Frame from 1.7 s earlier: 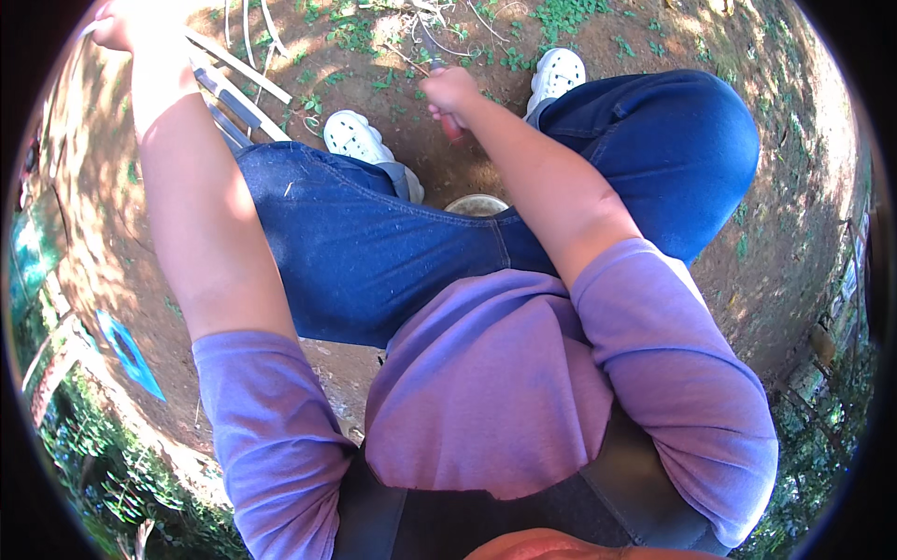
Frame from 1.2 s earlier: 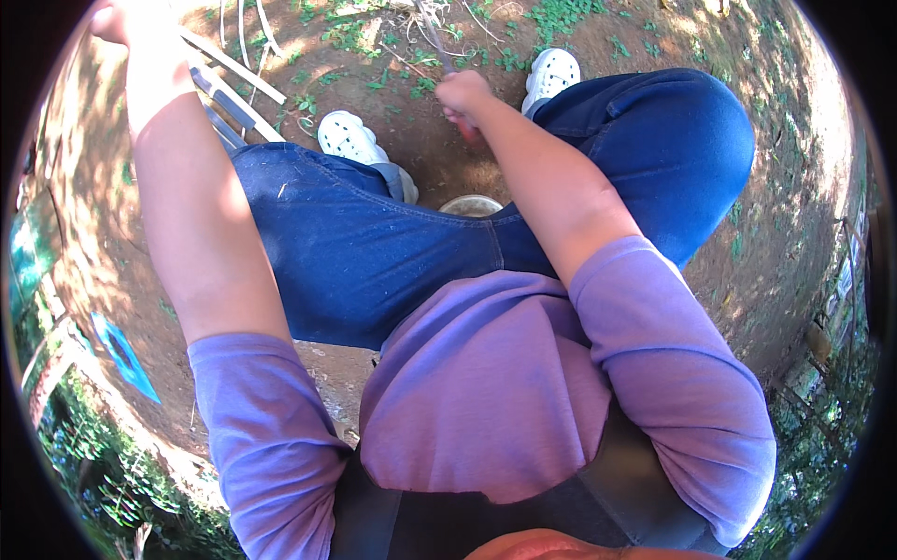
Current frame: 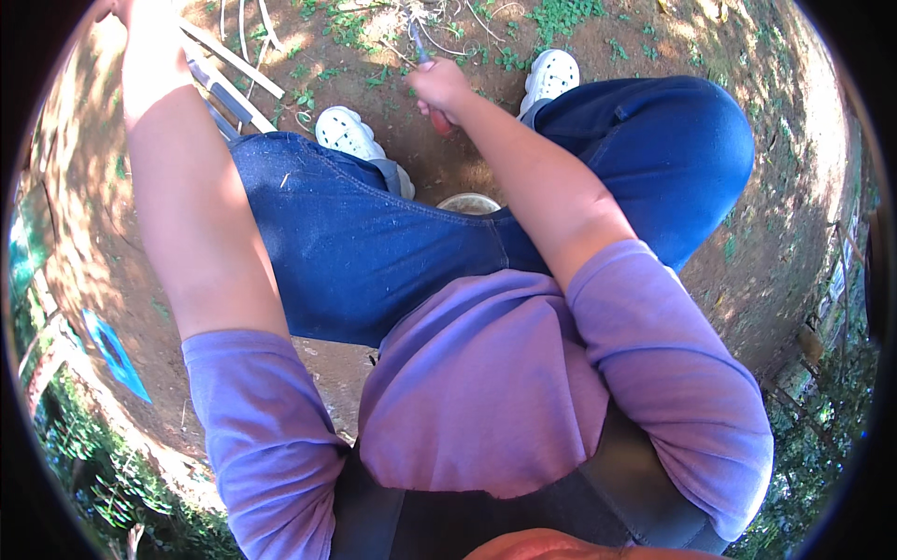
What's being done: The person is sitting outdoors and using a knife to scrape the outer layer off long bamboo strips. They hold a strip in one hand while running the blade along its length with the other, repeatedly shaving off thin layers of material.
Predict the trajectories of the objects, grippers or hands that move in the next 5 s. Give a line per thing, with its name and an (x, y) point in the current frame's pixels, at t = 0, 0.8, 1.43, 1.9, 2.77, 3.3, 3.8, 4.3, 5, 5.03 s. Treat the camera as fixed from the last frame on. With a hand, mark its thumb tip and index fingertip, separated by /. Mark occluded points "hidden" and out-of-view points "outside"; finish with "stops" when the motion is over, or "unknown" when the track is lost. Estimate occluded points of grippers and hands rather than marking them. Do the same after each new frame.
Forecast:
knife with reddish wooden handle: (422, 53) (447, 65) (435, 56) (452, 54) (357, 8) (407, 24) (400, 33) (413, 43) (446, 65) (456, 59)
left hand: outside/(191, 2) outside outside outside unknown
right hand: (419, 82)/(421, 82) (430, 77)/(432, 79) (425, 77)/(429, 78) (434, 73)/(430, 71) (341, 49)/(353, 46) (382, 53)/(391, 56) (385, 63)/(389, 63) (400, 66)/(403, 68) (431, 76)/(431, 76) (433, 75)/(433, 76)

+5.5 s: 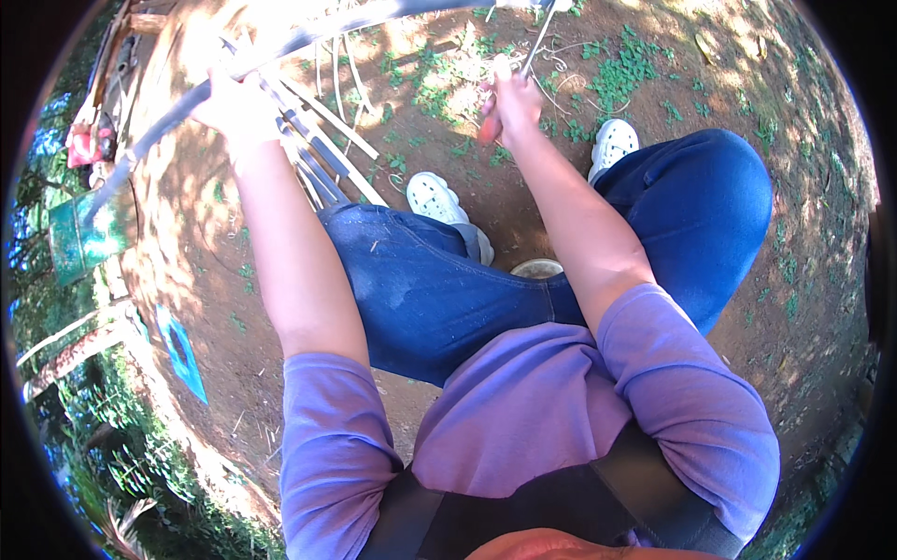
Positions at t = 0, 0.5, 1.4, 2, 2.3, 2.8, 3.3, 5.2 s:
knife with reddish wooden handle: (526, 70) outside (491, 14) (378, 95) (385, 96) (426, 96) (433, 84) (458, 96)
long dark bamboo strip: (259, 56) (415, 10) (210, 18) (201, 66) (208, 69) (199, 74) (223, 56) (237, 42)
left hand: (235, 57)/(221, 63) (366, 52)/(361, 67) (175, 29)/(172, 16) (138, 61)/(169, 58) (144, 62)/(170, 74) (141, 59)/(167, 68) (123, 92)/(152, 80) (117, 93)/(152, 58)
right hand: (498, 61)/(501, 76) outside (459, 17)/(454, 25) (367, 134)/(390, 126) (377, 129)/(399, 127) (412, 121)/(429, 125) (416, 115)/(426, 119) (446, 117)/(449, 117)

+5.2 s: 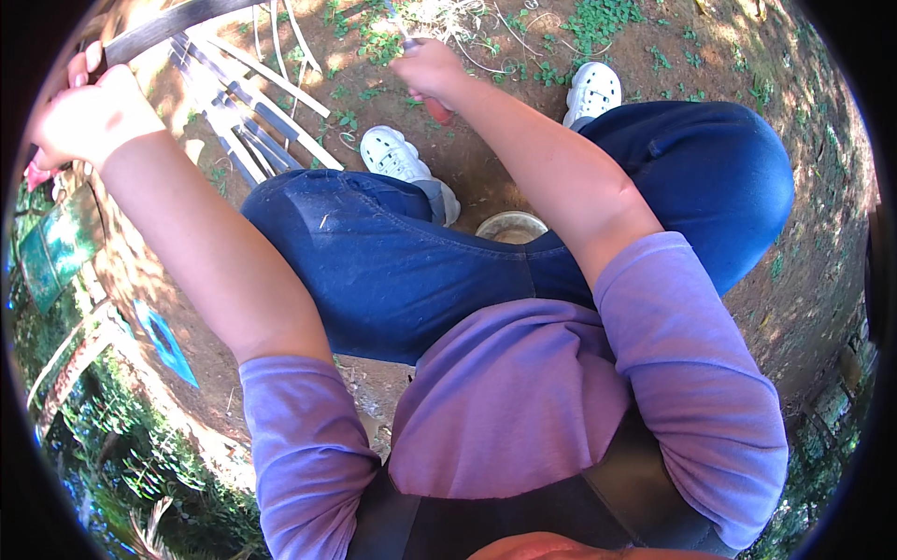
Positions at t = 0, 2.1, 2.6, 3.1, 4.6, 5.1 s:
knife with reddish wooden handle: (408, 42) (440, 40) (447, 42) (464, 37) (389, 73) (408, 208)
long dark bamboo strip: (140, 38) hidden hidden (146, 39) (171, 336) (315, 316)
right hand: (395, 67)/(399, 66) (433, 58)/(439, 62) (434, 60)/(442, 66) (443, 57)/(451, 59) (382, 127)/(415, 119) (455, 258)/(488, 238)

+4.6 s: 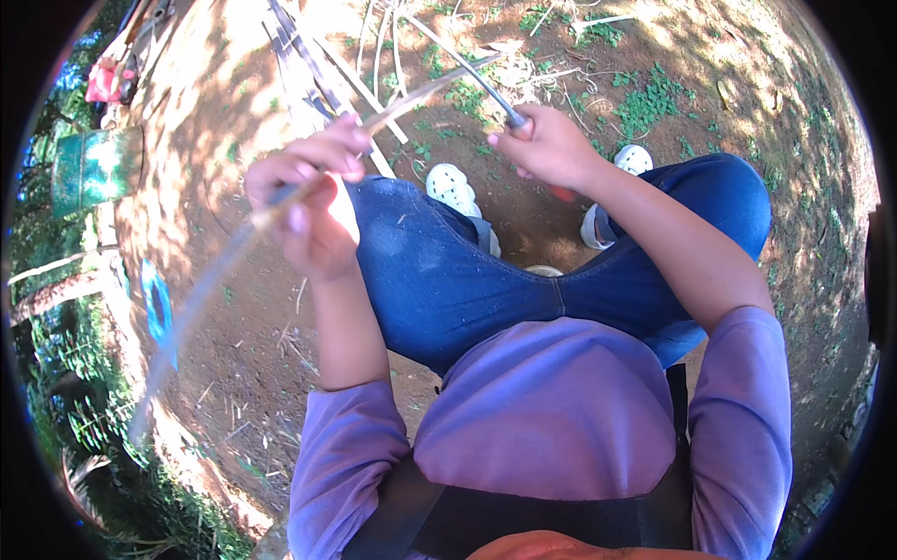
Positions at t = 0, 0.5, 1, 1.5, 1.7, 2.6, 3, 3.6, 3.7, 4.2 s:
knife with reddish wooden handle: (502, 105) (494, 206) (521, 174) (484, 226) (472, 229) (520, 175) (511, 154) (531, 134) (525, 136) (541, 108)
long dark bamboo strip: (294, 193) (436, 231) (447, 214) (427, 207) (403, 218) (414, 204) (396, 196) (398, 187) stops
left hand: (290, 216)/(307, 164) (477, 301)/(456, 283) (470, 305)/(463, 281) (439, 284)/(433, 273) (414, 297)/(417, 267) (427, 292)/(433, 260) (380, 290)/(394, 249) (376, 289)/(395, 247) (374, 289)/(393, 246) (369, 289)/(383, 249)
right hand: (486, 142)/(509, 146) (524, 252)/(552, 243) (545, 228)/(564, 230) (543, 250)/(549, 243) (536, 269)/(543, 258) (541, 219)/(557, 222) (537, 191)/(549, 194) (545, 181)/(553, 186) (544, 178)/(551, 181) (547, 138)/(552, 140)

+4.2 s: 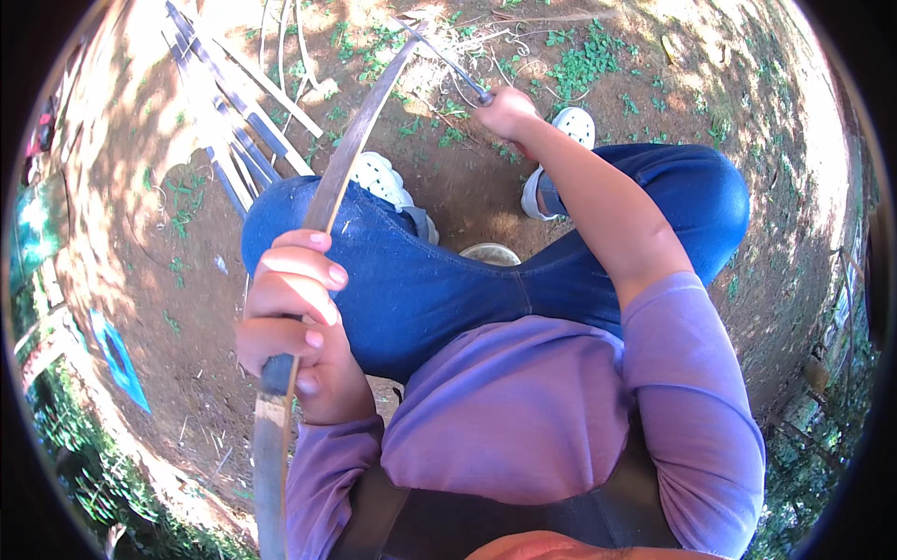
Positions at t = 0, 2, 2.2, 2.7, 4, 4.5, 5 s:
knife with reddish wooden handle: (468, 80) (459, 88) (432, 89) (453, 68) (436, 79) stops
long dark bamboo strip: (308, 245) (191, 141) (165, 139) (153, 128) stops
left hand: (311, 391)/(312, 334) (78, 260)/(111, 269) (63, 219)/(92, 249) (45, 211)/(69, 238) (51, 224)/(75, 251) (45, 223)/(70, 248) (43, 218)/(69, 247)
right hand: (478, 113)/(482, 113) (458, 107)/(460, 113) (436, 112)/(437, 119) (444, 85)/(443, 91) (436, 90)/(436, 87) (440, 92)/(441, 97) (433, 88)/(434, 91)

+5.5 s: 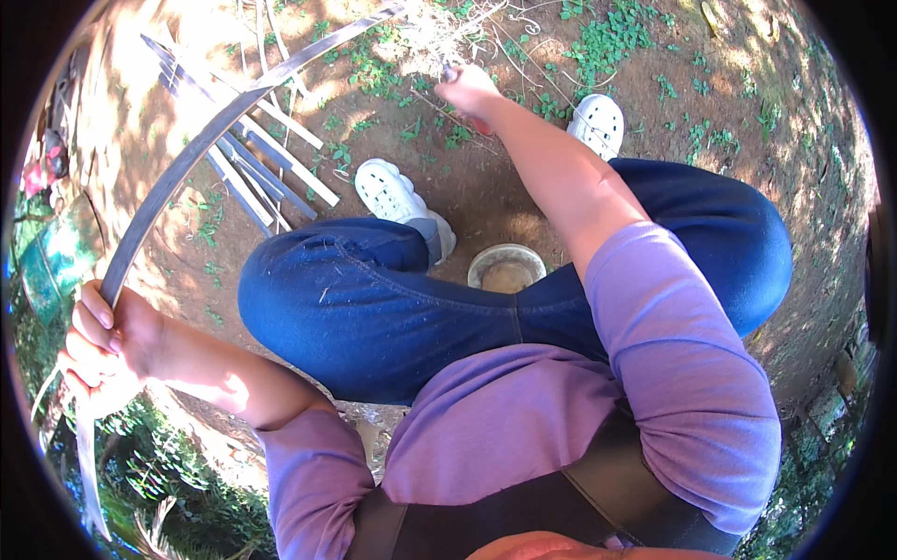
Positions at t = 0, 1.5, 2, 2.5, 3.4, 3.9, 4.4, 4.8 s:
knife with reddish wooden handle: (446, 69) (466, 38) (452, 53) (462, 57) outside outside outside outside
long dark bamboo strip: (135, 238) (109, 241) (135, 240) (132, 226) (55, 182) (33, 206) (32, 212) hidden
left hand: (70, 370)/(100, 369) (48, 345)/(81, 348) (76, 337)/(104, 352) (68, 355)/(82, 346) (34, 234)/(51, 148) (29, 221)/(50, 156) unknown
right hand: (439, 89)/(448, 93) (461, 58)/(472, 65) (453, 74)/(463, 89) (467, 81)/(475, 93) outside outside outside outside

